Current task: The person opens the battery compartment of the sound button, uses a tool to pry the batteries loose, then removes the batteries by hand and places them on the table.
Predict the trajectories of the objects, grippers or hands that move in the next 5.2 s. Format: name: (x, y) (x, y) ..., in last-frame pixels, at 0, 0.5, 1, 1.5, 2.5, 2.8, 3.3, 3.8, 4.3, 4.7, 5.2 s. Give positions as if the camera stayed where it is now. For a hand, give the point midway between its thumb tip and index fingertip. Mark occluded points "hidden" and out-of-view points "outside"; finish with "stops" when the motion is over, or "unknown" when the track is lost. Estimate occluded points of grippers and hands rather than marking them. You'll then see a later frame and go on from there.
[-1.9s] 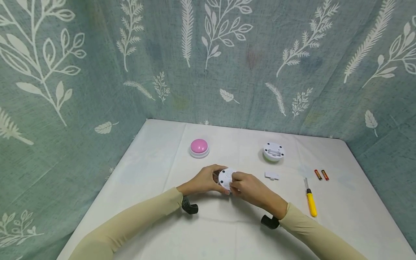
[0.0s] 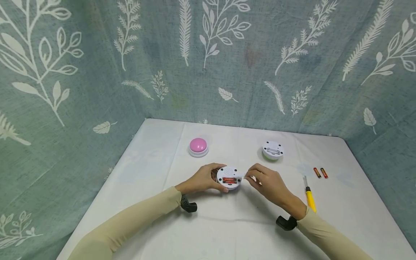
white battery cover: (248, 178) (269, 175) (282, 176) (285, 175) stops
yellow-handled screwdriver: (309, 196) (309, 196) (309, 196) (309, 196) (309, 196) (309, 196) (309, 196) (309, 196) (308, 193) (312, 189) (300, 181)
right hand: (238, 178) (265, 177) (278, 178) (280, 179) (284, 182) (290, 186) (299, 192) (302, 198) (304, 199) (305, 193) (293, 185)

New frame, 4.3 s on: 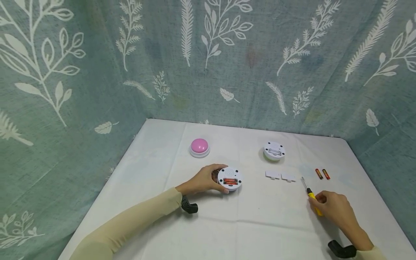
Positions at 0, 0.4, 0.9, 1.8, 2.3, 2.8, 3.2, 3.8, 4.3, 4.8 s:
yellow-handled screwdriver: (311, 196) (314, 192) (302, 184) (280, 177) (267, 178) (258, 179) (254, 177) (250, 176) (255, 177) (256, 181)
right hand: (306, 201) (307, 194) (294, 186) (274, 179) (261, 179) (251, 181) (248, 179) (245, 178) (248, 179) (249, 182)

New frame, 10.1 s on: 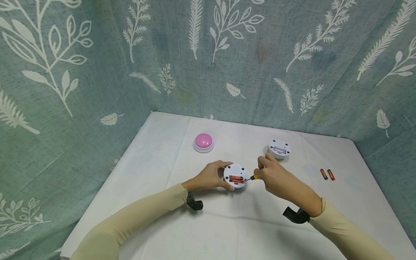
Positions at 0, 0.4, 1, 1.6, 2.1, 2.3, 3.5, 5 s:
yellow-handled screwdriver: (255, 177) (253, 177) (261, 179) (262, 181) (262, 181) (265, 182) (303, 185) (316, 200)
right hand: (252, 176) (251, 176) (254, 179) (255, 180) (254, 181) (257, 183) (295, 186) (308, 202)

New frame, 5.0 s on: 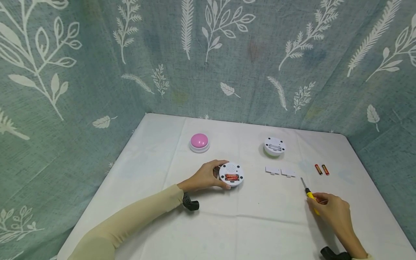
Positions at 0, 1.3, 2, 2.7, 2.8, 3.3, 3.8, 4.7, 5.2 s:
right hand: (304, 198) (252, 177) (230, 178) stops

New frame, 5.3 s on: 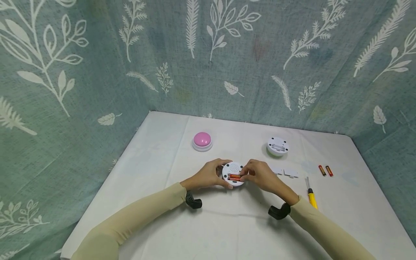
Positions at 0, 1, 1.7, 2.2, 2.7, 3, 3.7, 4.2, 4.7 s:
red battery: (235, 176) (244, 174) (268, 164) (287, 162) (302, 161) (307, 162) (313, 166) (315, 169) (318, 169)
right hand: (233, 178) (241, 174) (265, 167) (283, 166) (298, 165) (303, 166) (308, 171) (309, 174) (311, 174)

